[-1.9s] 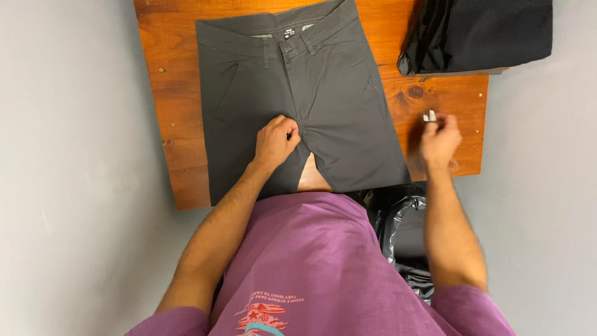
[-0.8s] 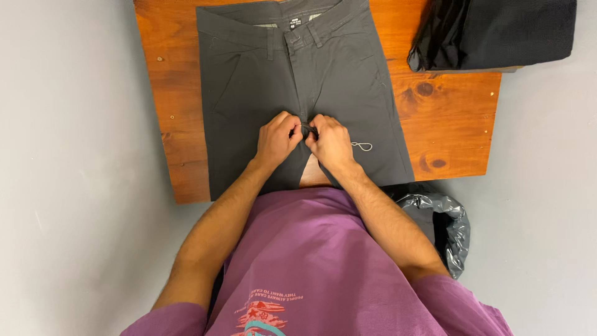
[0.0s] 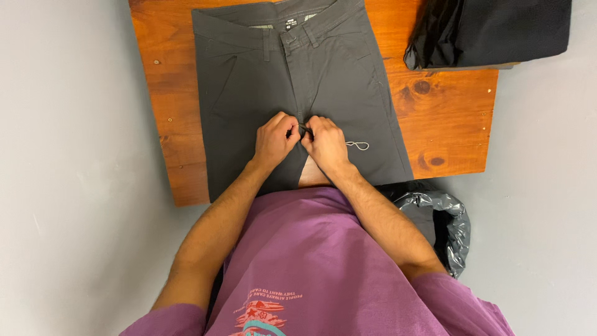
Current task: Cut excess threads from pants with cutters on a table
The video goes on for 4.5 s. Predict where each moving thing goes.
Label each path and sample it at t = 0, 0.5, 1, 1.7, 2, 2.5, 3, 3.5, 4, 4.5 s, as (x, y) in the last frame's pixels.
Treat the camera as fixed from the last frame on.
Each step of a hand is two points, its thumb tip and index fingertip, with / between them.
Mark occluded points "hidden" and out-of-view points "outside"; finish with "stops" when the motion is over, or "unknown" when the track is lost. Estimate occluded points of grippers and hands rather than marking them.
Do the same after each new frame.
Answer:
dark gray pants: (303, 112) (305, 114) (305, 114) (305, 114) (305, 114) (305, 114) (302, 119) (297, 124) (298, 117) (290, 113)
small thread cutters with string loop: (308, 132) (324, 122) (328, 122) (327, 121) (315, 126) (314, 122) (342, 151) (320, 157) (317, 159) (290, 131)
left hand: (295, 126)/(294, 129) (297, 116)/(298, 118) (293, 119)/(288, 121) (292, 120)/(291, 113) (293, 120)/(295, 120) (289, 121)/(293, 122) (238, 194)/(229, 204) (202, 113)/(205, 103) (195, 97)/(199, 99) (188, 84)/(194, 87)
right hand: (307, 134)/(310, 129) (320, 127)/(325, 117) (322, 124)/(329, 114) (319, 123)/(327, 112) (311, 130)/(313, 119) (309, 124)/(312, 117) (325, 144)/(335, 154) (312, 152)/(323, 161) (312, 154)/(321, 163) (286, 139)/(291, 124)

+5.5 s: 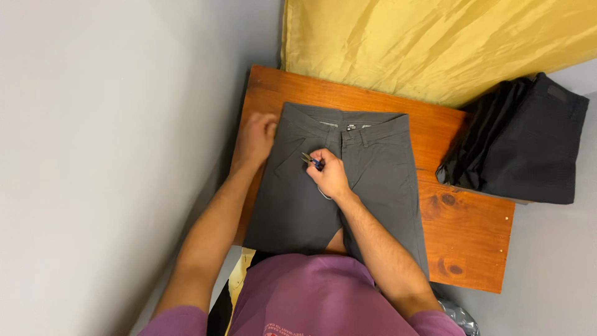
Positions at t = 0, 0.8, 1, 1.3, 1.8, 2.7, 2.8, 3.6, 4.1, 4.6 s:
small thread cutters with string loop: (314, 162) (319, 167) (324, 167) (370, 206) (421, 204) (432, 212) (434, 211) (417, 200) (416, 198) (429, 201)
left hand: (270, 124)/(272, 116) (252, 105)/(254, 106) (246, 114)/(246, 113) (257, 169)/(243, 155) (281, 182)/(285, 181) (412, 190)/(415, 188) (412, 192)/(413, 191) (412, 185)/(409, 185) (416, 184)/(416, 184) (413, 187)/(415, 186)
right hand: (310, 165)/(311, 157) (314, 170)/(316, 158) (312, 172)/(320, 160) (360, 198)/(368, 214) (413, 200)/(418, 196) (428, 201)/(429, 200) (429, 200)/(434, 199) (412, 199)/(420, 197) (412, 198)/(419, 197) (424, 200)/(434, 199)

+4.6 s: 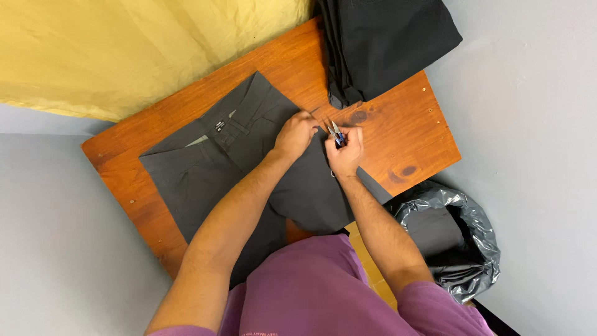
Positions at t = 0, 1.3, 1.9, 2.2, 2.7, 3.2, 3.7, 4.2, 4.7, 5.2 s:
dark gray pants: (257, 179) (257, 179) (257, 179) (264, 183) (265, 187) (264, 189) (264, 189) (264, 189) (264, 189) (270, 170)
small thread cutters with string loop: (337, 134) (320, 127) (383, 153) (414, 180) (409, 198) (381, 235) (330, 311) (355, 262) (325, 288) (292, 261)
left hand: (317, 130)/(319, 127) (264, 159)/(265, 157) (303, 145)/(302, 138) (298, 134)/(297, 135) (277, 138)/(276, 137) (300, 223)/(298, 228) (308, 316)/(301, 307) (252, 283)/(249, 280) (226, 265)/(227, 263) (251, 276)/(226, 269)
right hand: (332, 136)/(339, 130) (315, 129)/(318, 121) (371, 151)/(370, 154) (400, 177)/(401, 178) (394, 201)/(393, 201) (374, 240)/(370, 241) (328, 317)/(315, 303) (345, 266)/(345, 269) (308, 287)/(330, 296) (286, 265)/(282, 263)

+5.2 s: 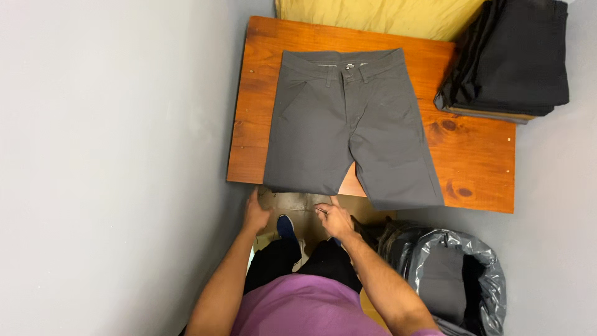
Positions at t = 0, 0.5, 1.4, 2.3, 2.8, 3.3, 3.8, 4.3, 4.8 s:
dark gray pants: (351, 133) (346, 131) (345, 129) (344, 141) (349, 143) (356, 141) (355, 143) (367, 143) (390, 149)
small thread cutters with string loop: (322, 212) (323, 225) (348, 208) (334, 219) (339, 213) (385, 203) (379, 225) (395, 221) (433, 230)
left hand: (274, 207)/(256, 191) (271, 218)/(272, 212) (267, 203)/(267, 198) (319, 156)/(317, 157) (253, 215)/(265, 226) (313, 185)/(309, 177) (322, 192)/(316, 186) (377, 229)/(362, 201) (378, 198)/(384, 209)
right hand: (316, 210)/(312, 209) (313, 224)/(311, 223) (335, 205)/(342, 199) (321, 218)/(325, 219) (325, 211)/(327, 211) (362, 207)/(355, 186) (360, 222)/(359, 205) (376, 211)/(381, 216) (415, 208)/(406, 206)

